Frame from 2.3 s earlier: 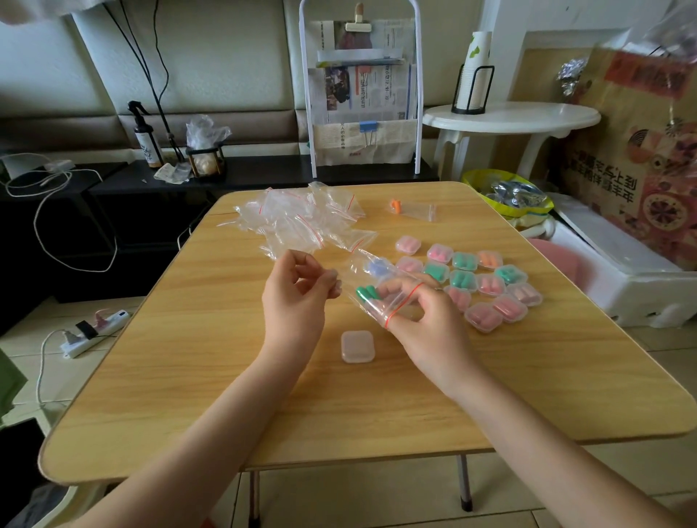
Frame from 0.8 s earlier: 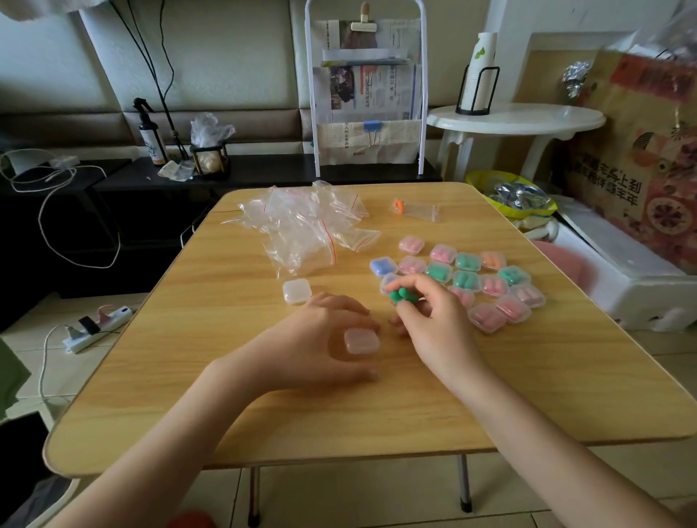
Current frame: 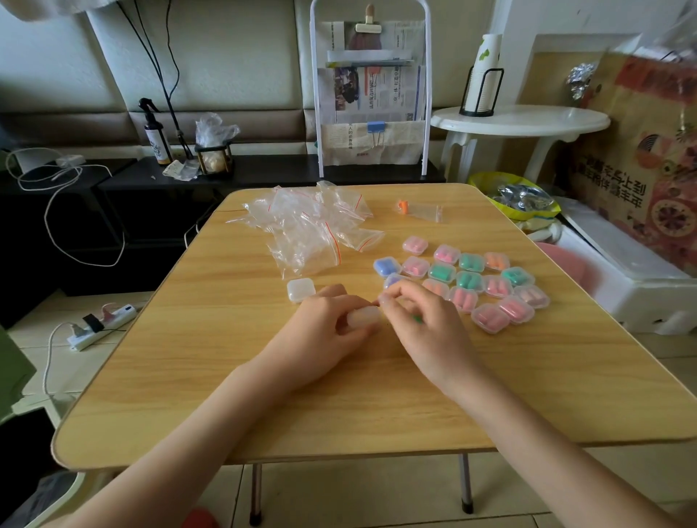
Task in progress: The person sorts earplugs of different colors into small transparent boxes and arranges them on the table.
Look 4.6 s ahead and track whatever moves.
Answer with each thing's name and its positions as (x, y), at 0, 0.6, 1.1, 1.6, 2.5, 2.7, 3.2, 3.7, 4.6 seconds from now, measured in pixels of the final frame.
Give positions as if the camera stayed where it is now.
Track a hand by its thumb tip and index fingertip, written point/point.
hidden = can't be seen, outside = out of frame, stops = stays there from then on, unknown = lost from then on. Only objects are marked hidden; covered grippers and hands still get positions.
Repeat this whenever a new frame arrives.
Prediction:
pair of green earplugs: (415, 314) (401, 322) hidden hidden hidden (417, 302) (408, 289) (387, 301) (375, 311)
small transparent box: (364, 317) (365, 299) (366, 299) (365, 298) (386, 318) (378, 310) (367, 303) (380, 308) (378, 312)
left hand: (373, 323)/(380, 316) (370, 289)/(374, 290) (371, 294)/(378, 287) (358, 281)/(379, 300) (382, 325)/(384, 283) (373, 313)/(372, 282) (363, 303)/(373, 273) (375, 308)/(387, 277) (372, 306)/(380, 281)
right hand: (379, 295)/(379, 313) (372, 305)/(379, 312) (370, 310)/(373, 299) (366, 308)/(373, 295) (409, 279)/(392, 302) (415, 293)/(391, 287) (404, 289)/(404, 278) (382, 303)/(380, 297) (379, 302)/(378, 302)

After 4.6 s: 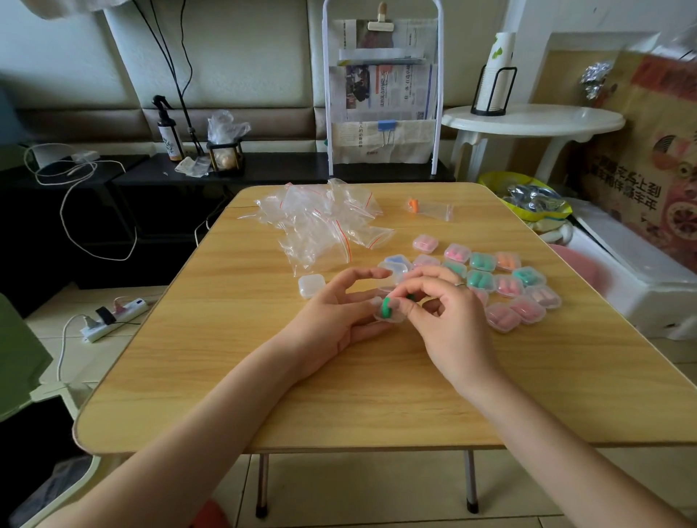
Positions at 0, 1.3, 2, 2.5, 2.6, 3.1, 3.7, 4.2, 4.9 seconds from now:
pair of green earplugs: (387, 307) (384, 295) (384, 306) (380, 304) (382, 304) (381, 308) (412, 289) (406, 303) (405, 305)
small transparent box: (389, 308) (377, 302) (384, 305) (380, 304) (382, 304) (381, 308) (412, 289) (406, 303) (405, 305)
small transparent box: (311, 285) (311, 285) (311, 285) (311, 285) (311, 285) (311, 285) (321, 285) (328, 284) (354, 299)
left hand: (383, 302)/(392, 278) (377, 295)/(384, 275) (380, 297)/(385, 278) (374, 299)/(363, 285) (373, 297)/(364, 284) (375, 300)/(376, 279) (323, 294)/(326, 255) (343, 295)/(329, 261) (367, 307)/(357, 281)
right hand: (390, 298)/(390, 299) (386, 304)/(384, 277) (399, 283)/(406, 246) (381, 311)/(377, 291) (373, 316)/(375, 291) (373, 317)/(378, 299) (404, 301)/(406, 278) (399, 296)/(395, 294) (431, 230)/(424, 209)

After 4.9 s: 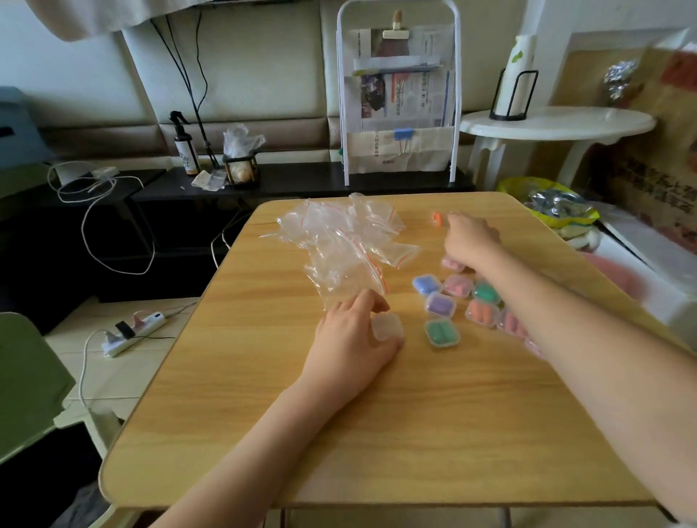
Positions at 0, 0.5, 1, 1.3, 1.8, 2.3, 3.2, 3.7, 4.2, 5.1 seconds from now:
small transparent box: (386, 327) (396, 323) (410, 341) stops
clear zip bag with red seal: (445, 221) (444, 222) (398, 283) (404, 309) (439, 291) (435, 292) (421, 295) (417, 296) (416, 293) (425, 282)
pair of orange earplugs: (438, 219) (433, 218) (386, 289) (390, 316) (437, 309) hidden hidden hidden hidden (407, 271)
left hand: (399, 336)/(387, 307) (410, 334)/(394, 309) (379, 270)/(378, 274) (373, 277)/(361, 291) (447, 308)/(420, 294) (425, 298)/(430, 312) (411, 293)/(411, 315) (410, 290)/(398, 308) (395, 279)/(385, 297) (398, 275)/(396, 270)
right hand: (459, 247)/(451, 224) (459, 221)/(457, 228) (405, 267)/(392, 264) (428, 314)/(421, 295) (438, 288)/(444, 292) (435, 283)/(438, 301) (418, 294)/(423, 321) (416, 296)/(435, 324) (434, 300)/(412, 300) (437, 300)/(415, 246)

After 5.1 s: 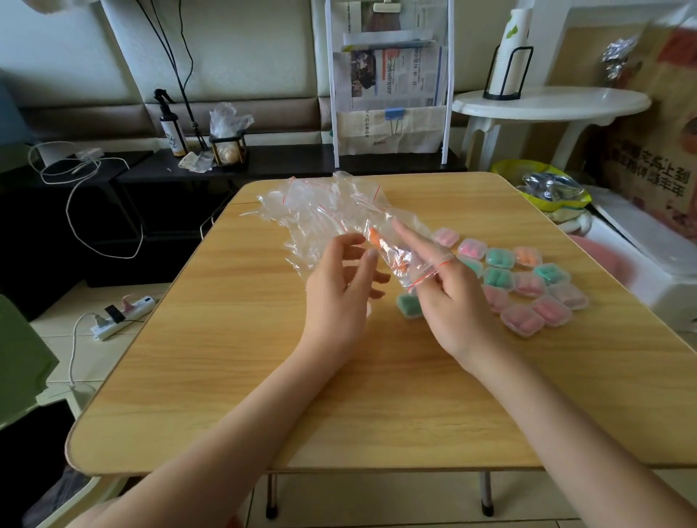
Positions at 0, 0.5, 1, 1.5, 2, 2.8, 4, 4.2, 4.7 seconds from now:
small transparent box: (370, 307) (370, 307) (370, 307) (370, 307) (370, 307) (363, 310) (372, 303) (372, 304) (371, 286)
clear zip bag with red seal: (401, 255) (402, 262) (404, 266) (386, 252) (332, 258) (350, 254) hidden hidden hidden
pair of orange earplugs: (377, 240) (387, 259) (393, 264) (398, 269) (415, 262) hidden (420, 290) (417, 288) (420, 293)
left hand: (373, 248)/(372, 244) (371, 256)/(375, 263) (378, 260)/(377, 270) (361, 255)/(362, 257) (287, 237)/(281, 234) (371, 310)/(365, 279) (392, 306)/(377, 271) (394, 308)/(380, 271) (378, 290)/(367, 258)
right hand: (413, 273)/(390, 218) (396, 276)/(378, 235) (391, 279)/(377, 248) (404, 270)/(402, 272) (413, 263)/(409, 257) (413, 279)/(391, 283) (375, 277)/(376, 278) (379, 275)/(375, 279) (376, 285)/(369, 260)

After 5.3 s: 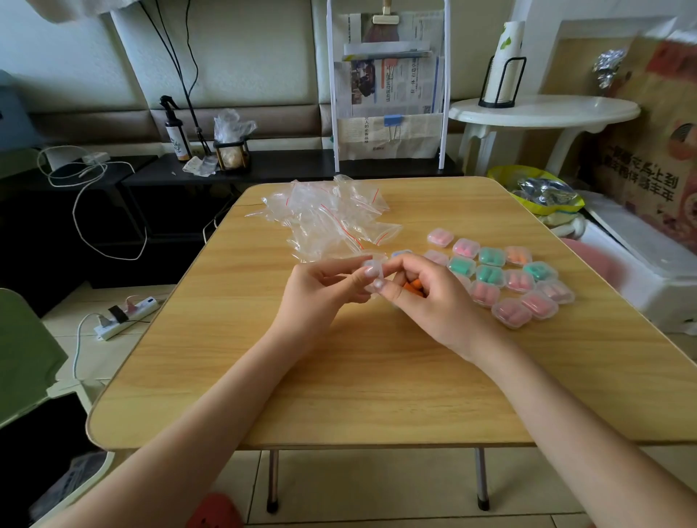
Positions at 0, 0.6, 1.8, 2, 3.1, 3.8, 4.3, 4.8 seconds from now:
small transparent box: (374, 274) (378, 273) (374, 271) (374, 275) (363, 284) (375, 277) (397, 293) (377, 278)
pair of orange earplugs: (414, 286) (408, 298) (418, 290) (417, 291) (408, 295) hidden hidden (412, 258)
left hand: (374, 269)/(375, 257) (383, 284)/(383, 256) (361, 262)/(384, 274) (361, 264)/(382, 274) (368, 262)/(362, 275) (366, 271)/(365, 276) (385, 292)/(372, 276) (367, 274)/(367, 254)
right hand: (372, 280)/(372, 280) (374, 287)/(385, 277) (379, 283)/(377, 252) (383, 278)/(372, 253) (370, 292)/(366, 252) (388, 282)/(393, 286) (405, 259)/(399, 274) (406, 256)/(391, 238)

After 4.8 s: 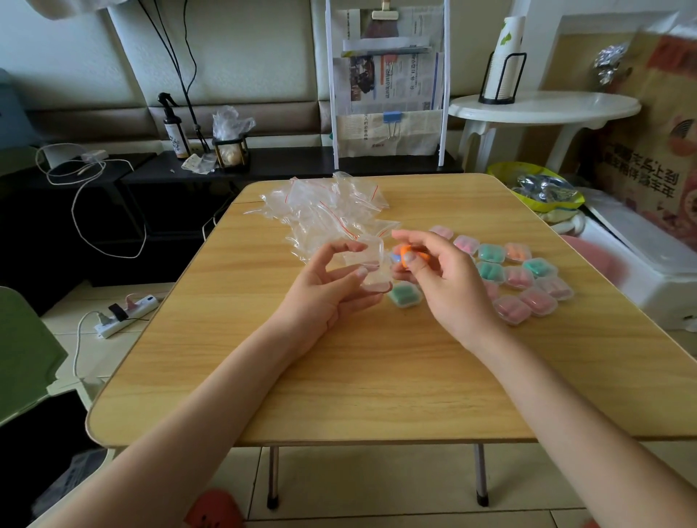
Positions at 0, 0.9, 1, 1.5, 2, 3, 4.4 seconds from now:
small transparent box: (376, 274) (378, 282) (376, 283) (372, 281) (372, 284) (372, 280) (409, 266)
pair of orange earplugs: (412, 255) (397, 278) (393, 280) (378, 276) (375, 279) (371, 281) (410, 265)
left hand: (366, 271)/(366, 251) (376, 274)/(377, 261) (378, 275)/(376, 267) (369, 269)/(363, 260) (369, 282)/(372, 264) (372, 283)/(363, 264) (374, 290)/(378, 262)
right hand: (406, 253)/(390, 235) (375, 287)/(380, 278) (372, 291)/(375, 280) (382, 275)/(389, 268) (385, 280)/(377, 267) (375, 272)/(381, 234) (402, 274)/(398, 263)

